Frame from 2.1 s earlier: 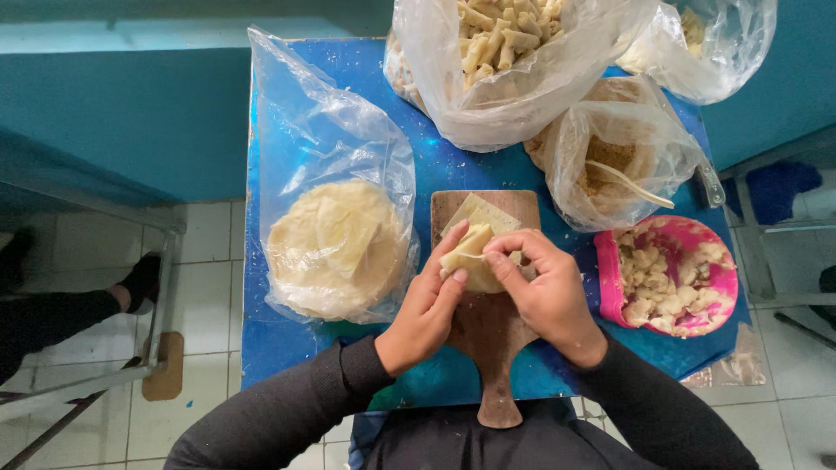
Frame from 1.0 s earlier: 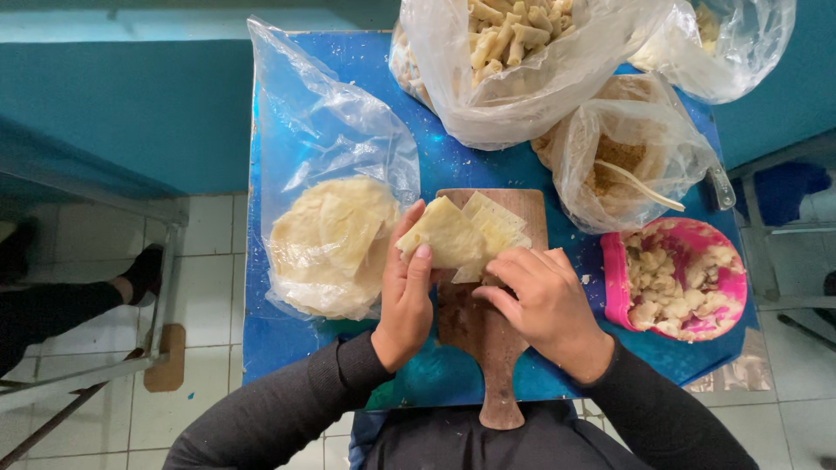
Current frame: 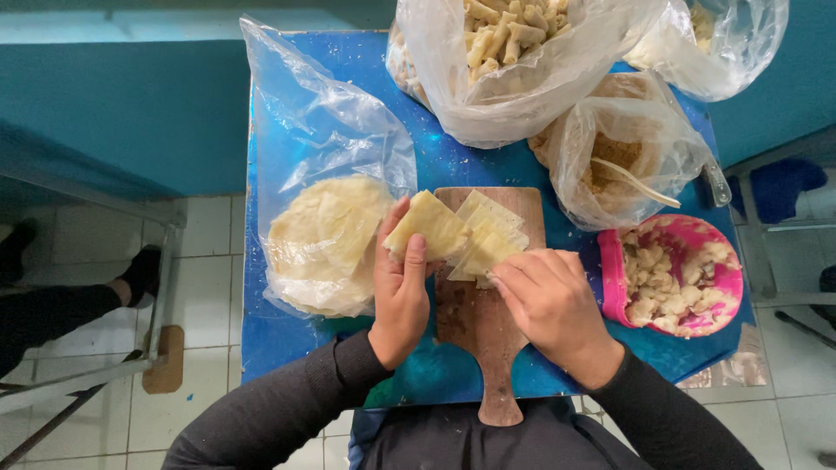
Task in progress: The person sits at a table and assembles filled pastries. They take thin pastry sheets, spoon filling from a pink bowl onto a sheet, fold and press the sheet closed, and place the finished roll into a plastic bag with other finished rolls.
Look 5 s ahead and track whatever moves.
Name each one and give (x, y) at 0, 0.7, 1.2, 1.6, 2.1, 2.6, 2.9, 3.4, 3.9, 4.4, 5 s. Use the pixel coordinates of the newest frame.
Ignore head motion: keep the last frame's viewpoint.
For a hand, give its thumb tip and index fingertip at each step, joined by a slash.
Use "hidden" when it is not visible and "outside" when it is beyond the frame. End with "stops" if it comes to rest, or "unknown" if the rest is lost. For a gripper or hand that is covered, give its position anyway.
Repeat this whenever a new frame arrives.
stack of cut pastry sheets: (426, 228) (467, 247) (479, 254) (477, 266) (431, 229) (481, 259) (489, 260) (478, 263) (444, 235) (490, 270) (479, 278)
thin pastry sheet: hidden hidden hidden hidden hidden hidden hidden (531, 257) (491, 288) hidden hidden
thin pastry sheet: hidden hidden hidden (525, 255) (488, 279) (486, 308) (486, 308) (486, 308) hidden hidden hidden
left hand: (417, 241)/(406, 201) (436, 255)/(453, 214) (457, 272)/(471, 223) (465, 277)/(461, 218) (424, 248)/(409, 200) (454, 273)/(474, 230) (469, 285)/(486, 236) (465, 269)/(470, 223) (430, 245)/(427, 204) (485, 290)/(490, 241) (485, 288)/(485, 240)
right hand: (500, 286)/(498, 270) (495, 294)/(503, 273) (491, 282)/(496, 272) (551, 248)/(537, 245) (511, 317)/(502, 296) (494, 307)/(506, 281) (488, 291)/(498, 270) (560, 253)/(548, 245) (508, 316)/(502, 299) (493, 301)/(508, 275) (538, 279)/(525, 271)

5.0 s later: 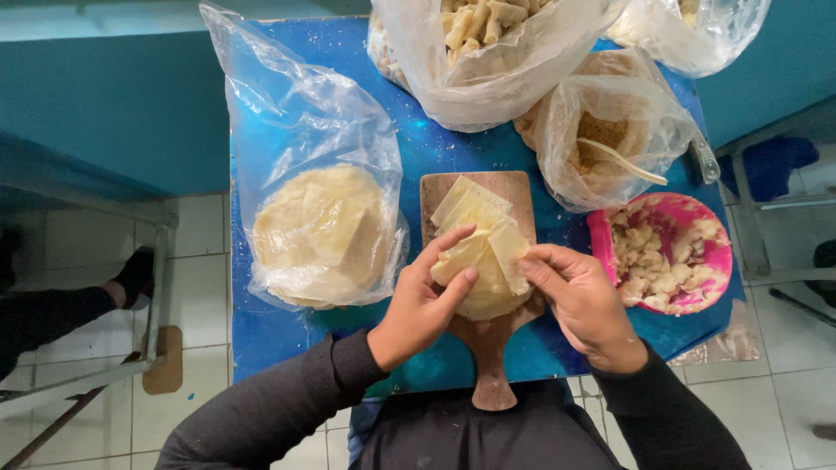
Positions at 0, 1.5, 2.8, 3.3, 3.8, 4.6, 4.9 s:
stack of cut pastry sheets: (468, 265) (328, 235) (334, 240) stops
thin pastry sheet: (509, 255) (508, 310) stops
left hand: (473, 274)/(473, 226) (320, 248)/(269, 199) (389, 284)/(384, 263) (522, 368)/(491, 286) (495, 343)/(469, 281) (485, 320)/(460, 267) (484, 319)/(459, 268)
right hand: (528, 264)/(515, 257) (651, 328)/(658, 309) (664, 298)/(642, 271) (698, 270)/(657, 275) (547, 307)/(504, 285) (544, 217)/(490, 192) (558, 276)/(483, 273)

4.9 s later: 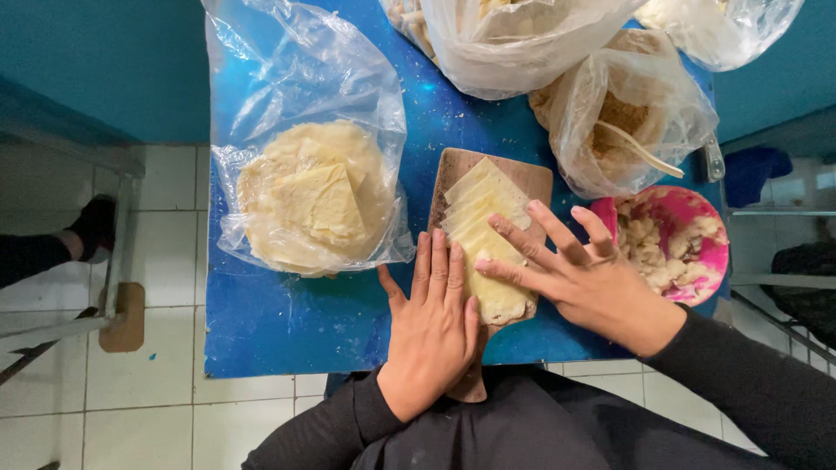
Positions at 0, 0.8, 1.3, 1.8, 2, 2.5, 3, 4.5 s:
right hand: (550, 262)/(475, 252) (553, 305)/(487, 285) (557, 236)/(501, 210) (526, 194)/(483, 173) (524, 193)/(483, 164) (541, 296)/(471, 269) (553, 251)/(493, 229) (512, 200)/(484, 159)

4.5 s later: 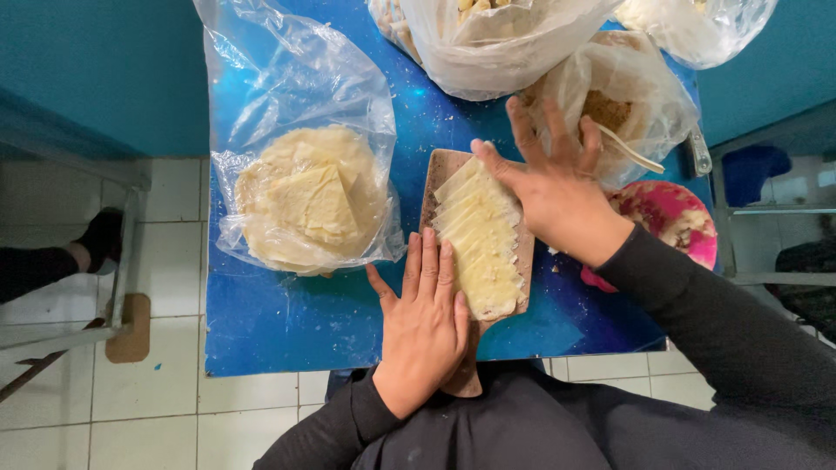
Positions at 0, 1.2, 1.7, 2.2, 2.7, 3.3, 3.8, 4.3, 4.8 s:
right hand: (504, 200)/(475, 161) (540, 321)/(471, 298) (539, 282)/(500, 248) (518, 285)/(476, 259) (572, 299)/(547, 258) (621, 360)/(624, 306) (525, 302)/(489, 261) (556, 318)/(519, 282) (551, 314)/(505, 282)

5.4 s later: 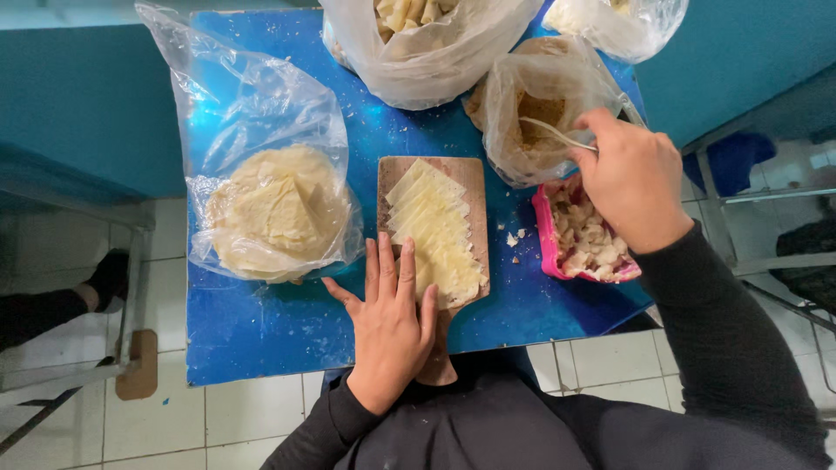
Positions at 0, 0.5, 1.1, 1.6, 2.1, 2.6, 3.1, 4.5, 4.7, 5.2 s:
white plastic spoon: (559, 134) (561, 126) (534, 217) (468, 288) (545, 139) stops
left hand: (433, 287)/(403, 237) (437, 314)/(402, 258) (420, 300)/(410, 290) (422, 301)/(416, 295) (438, 300)/(437, 279) (443, 297)/(444, 269) (443, 302)/(446, 269) (436, 293)/(440, 280) (434, 274)/(433, 268) (431, 283)/(439, 271)
right hand: (567, 151)/(579, 127) (587, 115)/(581, 115) (588, 202)/(573, 204) (536, 326)/(504, 304) (574, 162)/(558, 143) (489, 286)/(493, 279) (480, 287)/(479, 275) (465, 281)/(461, 272) (462, 274)/(466, 266) (464, 270)/(459, 262)

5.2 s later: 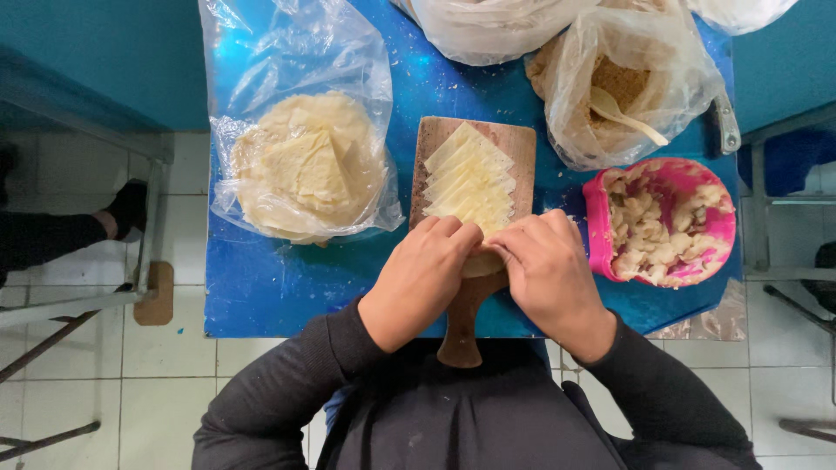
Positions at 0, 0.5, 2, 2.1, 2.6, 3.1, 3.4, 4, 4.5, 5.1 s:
white plastic spoon: (626, 117) (626, 117) (619, 113) (616, 113) (630, 81) (620, 77) (645, 82) (511, 221) (539, 207) (609, 109)
pink bowl of paste: (661, 222) (661, 222) (661, 222) (661, 222) (648, 222) (665, 223) (677, 210) stops
left hand: (461, 259)/(472, 248) (459, 257)/(468, 243) (476, 295)/(491, 241) (481, 292)/(493, 232) (600, 243)/(587, 204) (603, 267)/(593, 219) (484, 250)/(475, 228) (441, 238)/(432, 230) (449, 236)/(445, 217) (465, 232)/(463, 204)
right hand: (499, 249)/(495, 241) (496, 245)/(493, 234) (640, 107)/(669, 94) (634, 125)/(660, 106) (638, 87)/(645, 72) (643, 65)/(632, 60) (704, 77)/(685, 77) (550, 225)/(540, 215) (592, 205)/(577, 200) (542, 217)/(549, 184)

